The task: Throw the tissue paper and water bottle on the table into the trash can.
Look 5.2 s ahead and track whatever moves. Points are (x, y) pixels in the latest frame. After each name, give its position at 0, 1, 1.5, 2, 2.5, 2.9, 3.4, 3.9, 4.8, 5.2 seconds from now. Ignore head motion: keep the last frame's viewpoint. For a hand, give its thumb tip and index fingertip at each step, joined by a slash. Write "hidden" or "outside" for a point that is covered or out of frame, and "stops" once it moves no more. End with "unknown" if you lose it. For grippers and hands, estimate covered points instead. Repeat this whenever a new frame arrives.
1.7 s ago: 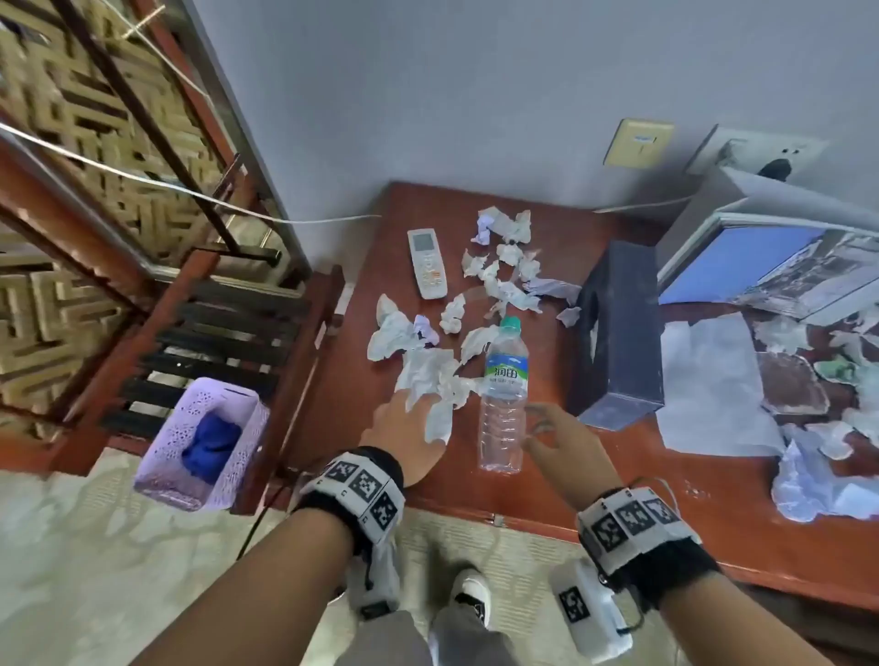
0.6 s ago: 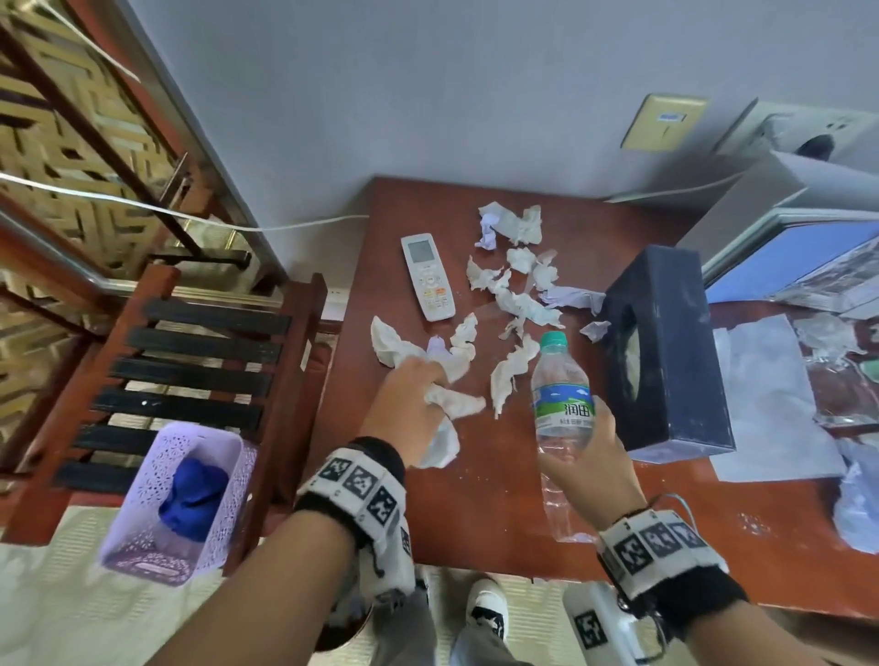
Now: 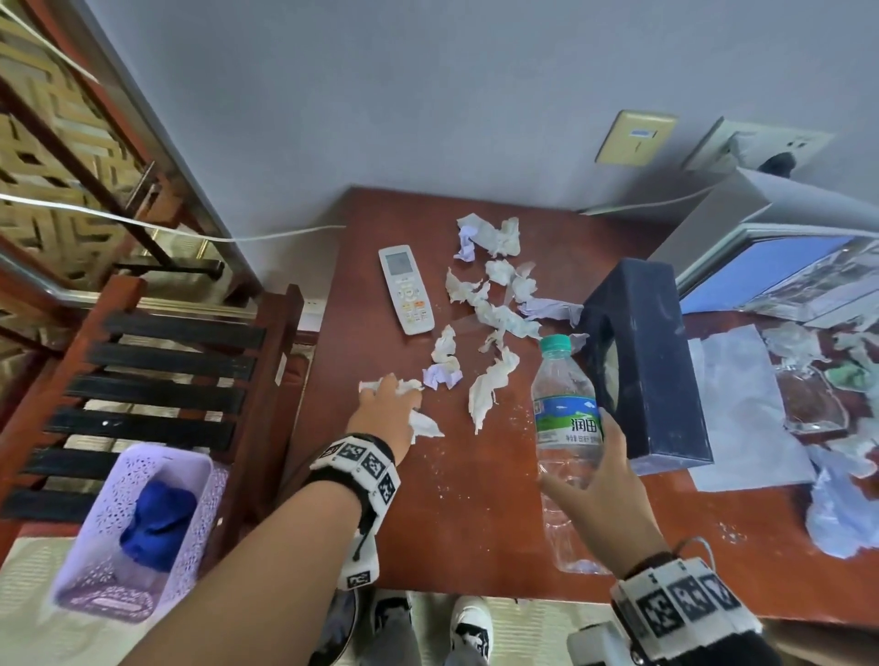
clear plastic water bottle with green cap: (569, 446) (586, 452) (581, 455) (439, 520) outside (313, 659) (329, 603) (316, 622) outside outside
large bunch of crumpled white tissues: (405, 408) (487, 377) (449, 430) (231, 632) outside outside (289, 624) (267, 631) outside outside
left hand: (401, 419)/(416, 404) (504, 395)/(506, 364) (444, 444)/(454, 409) (244, 613)/(246, 576) outside outside/(246, 649) (288, 616)/(279, 598) (258, 644)/(258, 625) outside outside
right hand: (536, 481)/(584, 409) (551, 488)/(600, 413) (551, 490)/(593, 410) (422, 569)/(440, 463) outside/(247, 651) outside/(326, 621) (321, 628)/(338, 579) (302, 630)/(321, 596) outside outside

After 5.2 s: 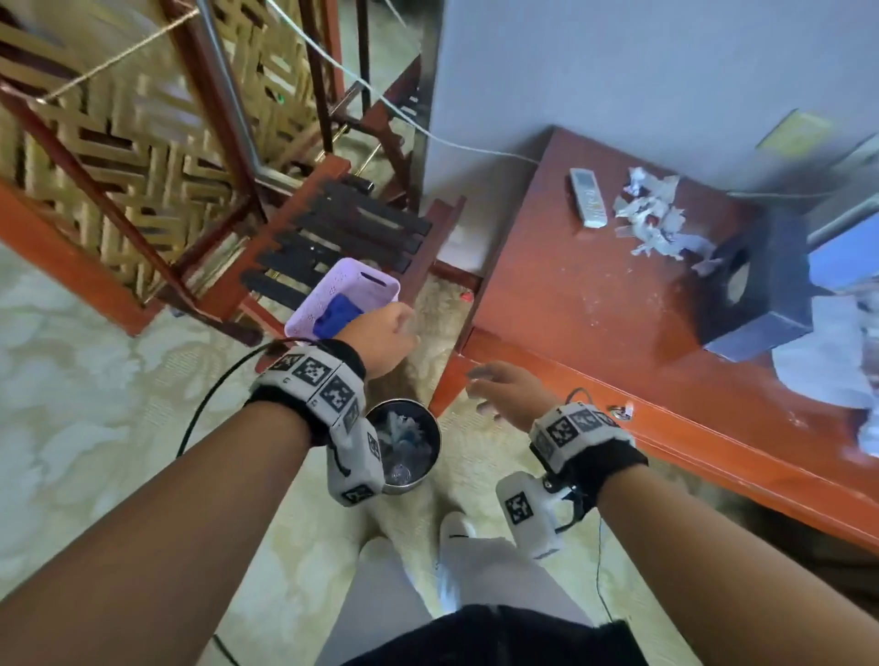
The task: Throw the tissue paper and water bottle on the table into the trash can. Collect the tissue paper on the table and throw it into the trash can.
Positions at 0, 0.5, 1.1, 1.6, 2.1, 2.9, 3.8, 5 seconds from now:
bunch of white tissue scraps: (651, 238) (651, 238) (651, 238) (651, 238) (662, 238) (643, 208) (655, 209) (638, 180)
small wad of lilac and white tissue: (694, 244) (694, 244) (694, 244) (694, 244) (694, 244) (662, 240) (658, 240) (665, 201)
left hand: (411, 336)/(411, 319) (531, 296)/(529, 267) (642, 232)/(636, 213) (667, 239)/(669, 206) (643, 246)/(652, 234) (628, 202)/(633, 201) (631, 213)/(663, 199) (622, 184)/(644, 170)
right hand: (465, 389)/(459, 379) (585, 355)/(583, 340) (667, 252)/(666, 248) (676, 260)/(684, 253) (680, 263)/(695, 255) (653, 238)/(663, 233) (659, 238)/(659, 217) (665, 207)/(657, 198)

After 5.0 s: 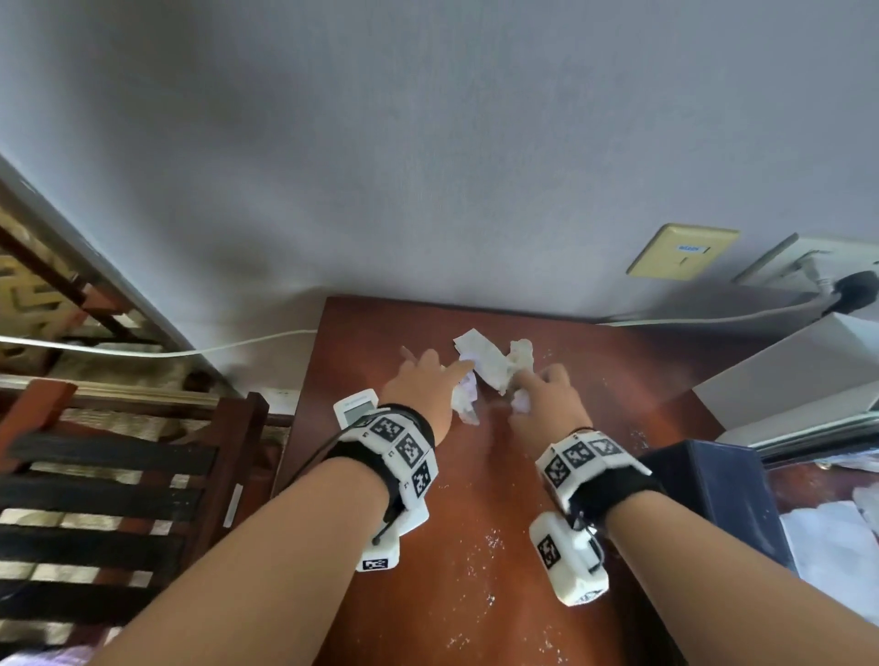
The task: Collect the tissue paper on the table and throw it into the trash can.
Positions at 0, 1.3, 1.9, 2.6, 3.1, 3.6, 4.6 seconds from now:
bunch of white tissue scraps: (461, 394) (440, 432) outside outside outside outside outside
small wad of lilac and white tissue: (521, 400) (533, 437) (546, 617) outside outside outside hidden
torn strip of white tissue: (492, 358) (506, 422) (508, 550) outside outside stops
left hand: (440, 403)/(470, 361) (419, 425)/(438, 402) outside/(430, 665) outside outside outside outside
right hand: (521, 415)/(506, 398) (520, 446)/(523, 437) (509, 639)/(517, 613) outside outside outside outside

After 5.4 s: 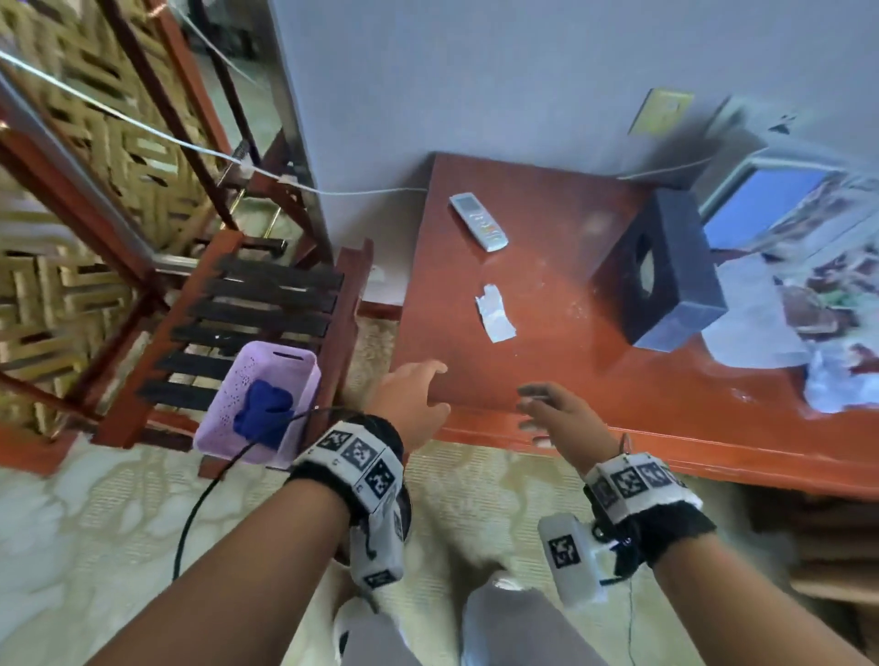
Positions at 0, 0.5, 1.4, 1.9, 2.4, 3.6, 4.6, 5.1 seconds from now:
torn strip of white tissue: (494, 313) (496, 315) (690, 332) hidden hidden hidden hidden hidden
large white tissue sheet: (751, 313) (751, 313) (751, 313) (751, 313) (758, 298) (786, 319) (771, 355) (772, 357)
large crumpled lilac tissue: (835, 380) (835, 380) (835, 380) (835, 380) (835, 380) (835, 380) (871, 339) (837, 352)
left hand: (446, 399)/(445, 362) (510, 338)/(506, 300) (704, 317)/(702, 327) (805, 341)/(782, 308) (741, 323)/(751, 317) (807, 313)/(807, 310) (792, 354)/(776, 352) (784, 354)/(776, 348)
right hand: (525, 403)/(515, 395) (690, 369)/(677, 367) (777, 368)/(765, 365) (832, 334)/(830, 321) (772, 347)/(768, 271) (840, 395)/(834, 324) (841, 347)/(844, 341) (831, 356)/(822, 352)

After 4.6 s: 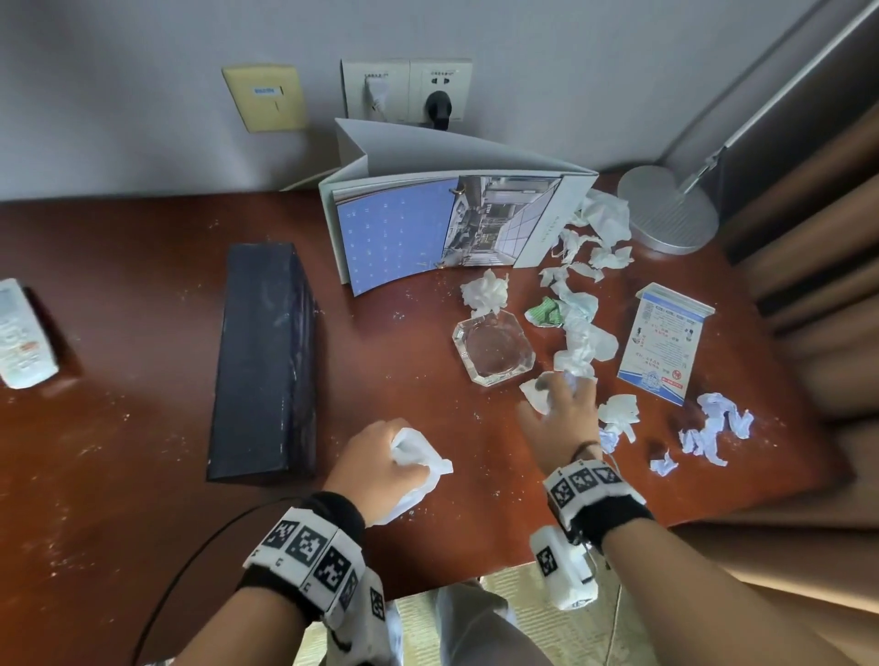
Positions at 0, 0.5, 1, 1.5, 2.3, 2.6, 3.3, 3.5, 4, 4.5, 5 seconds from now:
large white tissue sheet: (415, 467) (414, 471) (371, 464) (157, 627) outside outside outside outside outside outside outside
large crumpled lilac tissue: (552, 389) (539, 394) (467, 446) (276, 606) outside outside outside outside outside outside outside
left hand: (429, 468)/(422, 459) (416, 474)/(416, 459) (377, 485)/(370, 463) outside outside outside outside outside outside outside outside
right hand: (523, 405)/(530, 392) (530, 403)/(530, 391) (449, 431)/(454, 434) (243, 598)/(239, 586) outside outside outside outside outside outside outside

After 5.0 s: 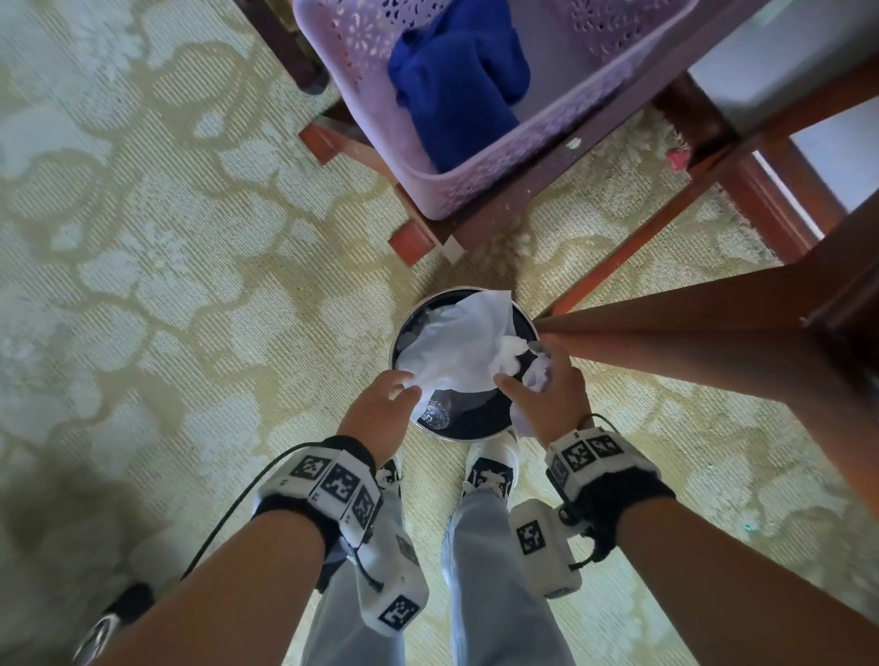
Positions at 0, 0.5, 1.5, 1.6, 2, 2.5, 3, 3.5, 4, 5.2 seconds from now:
large crumpled lilac tissue: (526, 371) (486, 378) (570, 487) (570, 487) hidden hidden hidden hidden hidden hidden
left hand: (418, 386)/(417, 372) (402, 398)/(407, 383) (630, 658)/(601, 475) unknown
right hand: (498, 373)/(527, 351) (490, 393)/(512, 341) (819, 610)/(825, 621) unknown

